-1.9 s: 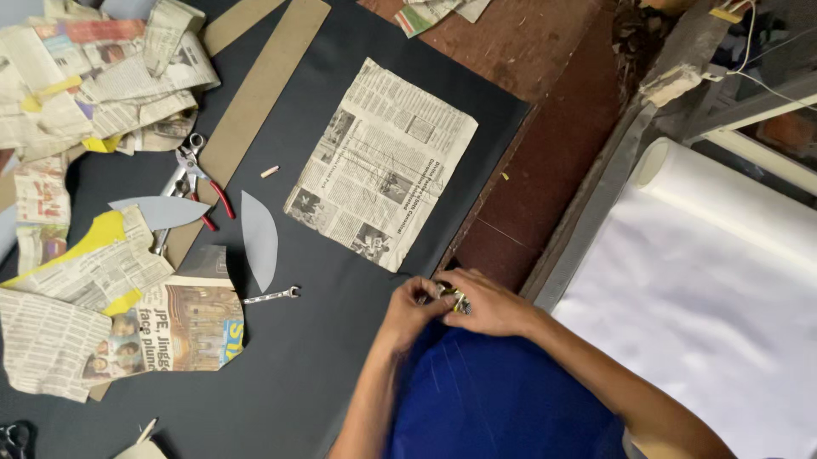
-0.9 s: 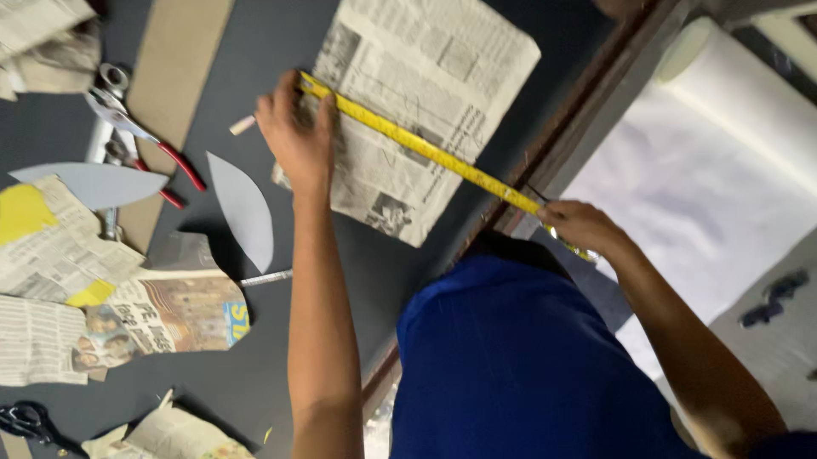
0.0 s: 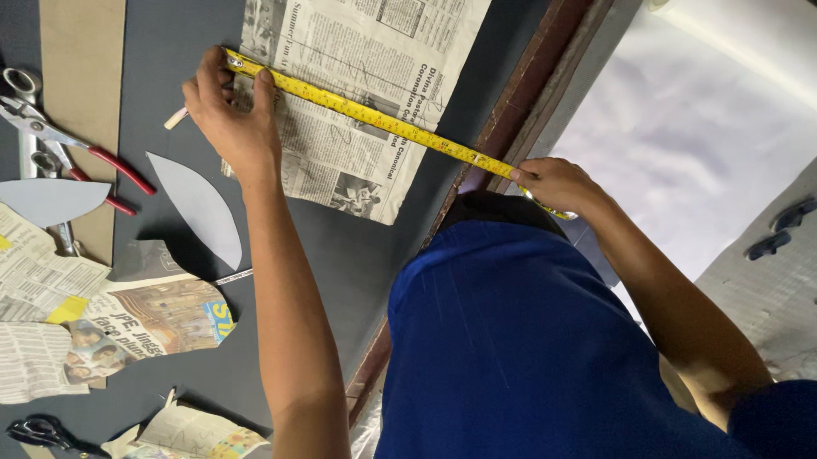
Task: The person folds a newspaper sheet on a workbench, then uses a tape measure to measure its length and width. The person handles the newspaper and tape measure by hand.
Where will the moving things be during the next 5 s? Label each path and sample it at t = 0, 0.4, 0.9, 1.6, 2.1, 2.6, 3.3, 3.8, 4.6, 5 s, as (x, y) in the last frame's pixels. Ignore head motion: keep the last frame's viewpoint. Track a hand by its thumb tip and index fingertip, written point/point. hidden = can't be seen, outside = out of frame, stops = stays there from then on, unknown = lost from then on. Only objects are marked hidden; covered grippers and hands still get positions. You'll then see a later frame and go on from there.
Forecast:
left hand: (265, 78)/(223, 54) (265, 79)/(222, 52) (269, 82)/(221, 57) (269, 81)/(233, 62) (269, 84)/(238, 61) (268, 82)/(236, 61) (261, 84)/(226, 61) (382, 153)/(339, 123) stops
right hand: (512, 175)/(524, 193) (513, 177)/(529, 195) (514, 180)/(528, 198) (516, 185)/(528, 202) stops

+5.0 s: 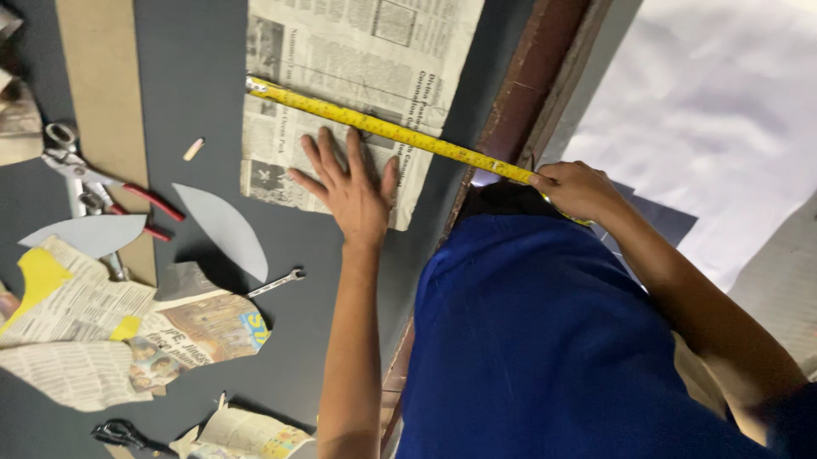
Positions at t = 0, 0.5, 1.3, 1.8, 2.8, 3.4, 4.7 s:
yellow tape measure: (415, 140) (417, 138) (403, 133) (402, 131) (406, 131) (416, 109) (417, 118)
left hand: (394, 159)/(350, 129) (397, 160)/(352, 130) (396, 161)/(351, 130) (394, 159)/(362, 122) (398, 159)/(365, 122) (394, 115)/(314, 80) (389, 107)/(319, 71)

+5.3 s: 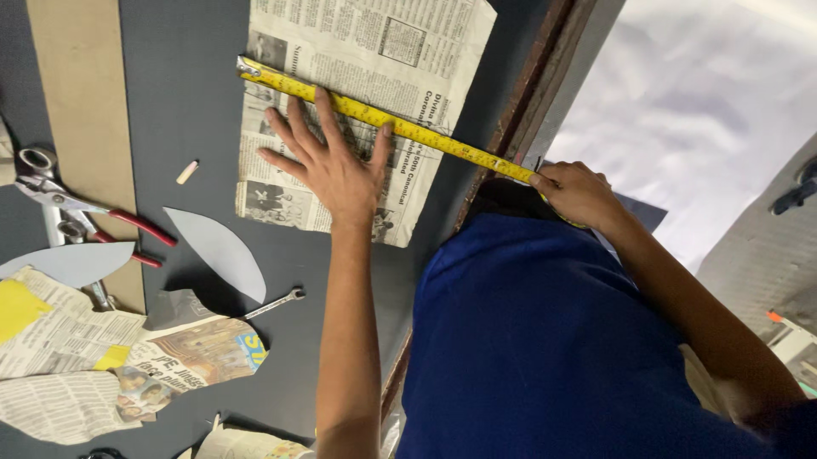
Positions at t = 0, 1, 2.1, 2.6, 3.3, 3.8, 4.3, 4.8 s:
yellow tape measure: (411, 131) (413, 130) (408, 130) (409, 127) (409, 129) (408, 129) (453, 157) (538, 181)
left hand: (391, 126)/(318, 89) (386, 125)/(314, 92) (386, 124)/(316, 93) (385, 124)/(316, 91) (383, 124)/(315, 91) (383, 123)/(315, 91) (371, 133)/(296, 101) (368, 127)/(307, 97)
right hand: (534, 177)/(545, 193) (537, 176)/(549, 196) (537, 177)/(546, 195) (537, 175)/(544, 192) (537, 178)/(542, 191) (536, 177)/(542, 194) (564, 202)/(565, 215) (616, 232)/(610, 242)

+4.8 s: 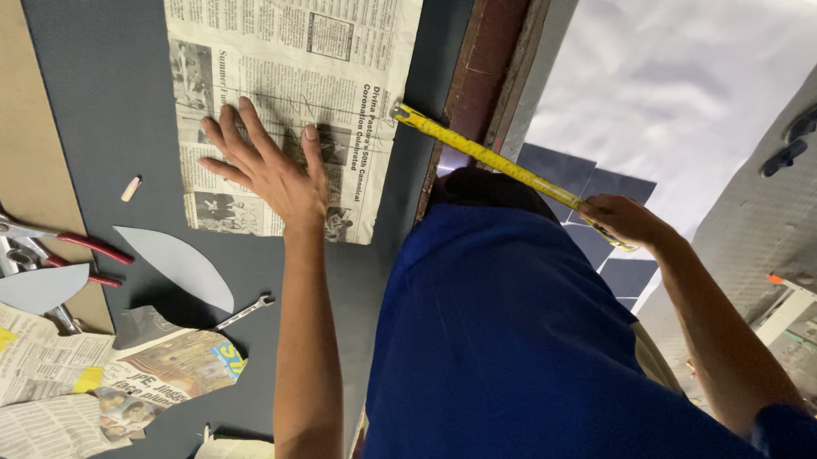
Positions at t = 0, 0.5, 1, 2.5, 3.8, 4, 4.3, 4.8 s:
yellow tape measure: (504, 166) (507, 177) (506, 172) (348, 120) (340, 115) stops
left hand: (308, 127)/(241, 103) (322, 124)/(256, 97) (325, 124)/(259, 99) (311, 127)/(244, 101) (323, 121)/(256, 95) stops
right hand: (584, 210)/(581, 221) (589, 212)/(587, 219) (591, 201)/(592, 210) (456, 149)/(473, 165) (462, 148)/(477, 165) (462, 149)/(477, 168) (462, 148)/(477, 165) (461, 148)/(480, 162)

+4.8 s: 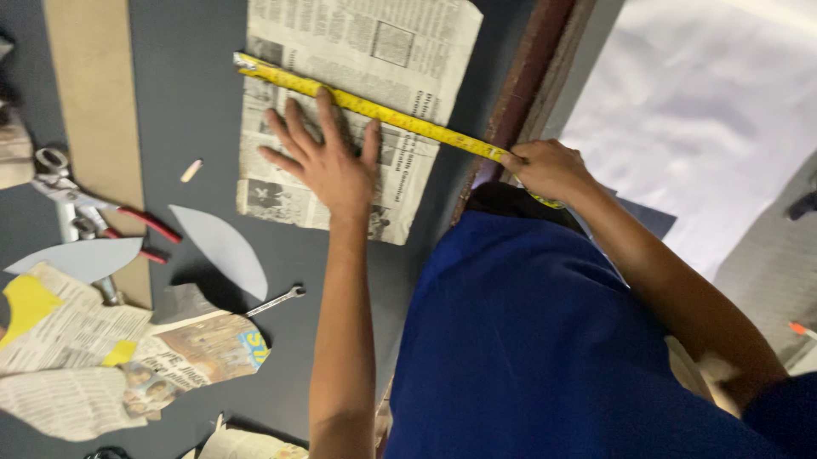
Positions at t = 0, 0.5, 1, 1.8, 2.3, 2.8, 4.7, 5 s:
yellow tape measure: (393, 117) (399, 120) (392, 116) (393, 117) (393, 117) (398, 119) (469, 28) (407, 15)
folded newspaper sheet: (351, 105) (351, 105) (351, 105) (351, 105) (351, 105) (351, 105) (47, 92) outside
left hand: (377, 123)/(319, 90) (377, 123)/(321, 90) (377, 120)/(318, 89) (377, 120)/(319, 90) (374, 119)/(316, 90) (376, 120)/(319, 89) outside unknown
right hand: (502, 157)/(518, 173) (505, 157)/(519, 176) (503, 155)/(515, 173) (502, 155)/(513, 175) (502, 155)/(514, 175) (502, 157)/(518, 176) (567, 109)/(566, 125) (526, 94)/(524, 112)

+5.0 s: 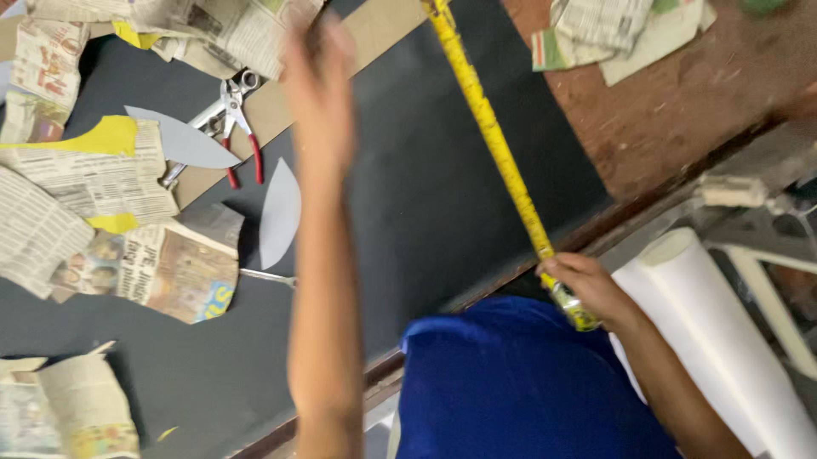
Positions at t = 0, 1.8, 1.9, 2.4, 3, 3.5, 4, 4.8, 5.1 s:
yellow tape measure: (508, 172) (444, 365) (432, 351) (434, 280) (534, 163) (540, 151) (537, 158) (542, 158) (546, 155)
white pen: (102, 348) hidden (110, 345) (444, 244) (550, 148) hidden hidden hidden (586, 107)
right hand: (548, 264)/(538, 274) (125, 324)/(114, 323) (126, 328)/(101, 332) (444, 223)/(445, 233) (520, 137)/(526, 141) (513, 118)/(531, 116) (523, 139)/(536, 132) (523, 137)/(534, 129) (530, 111)/(531, 109)

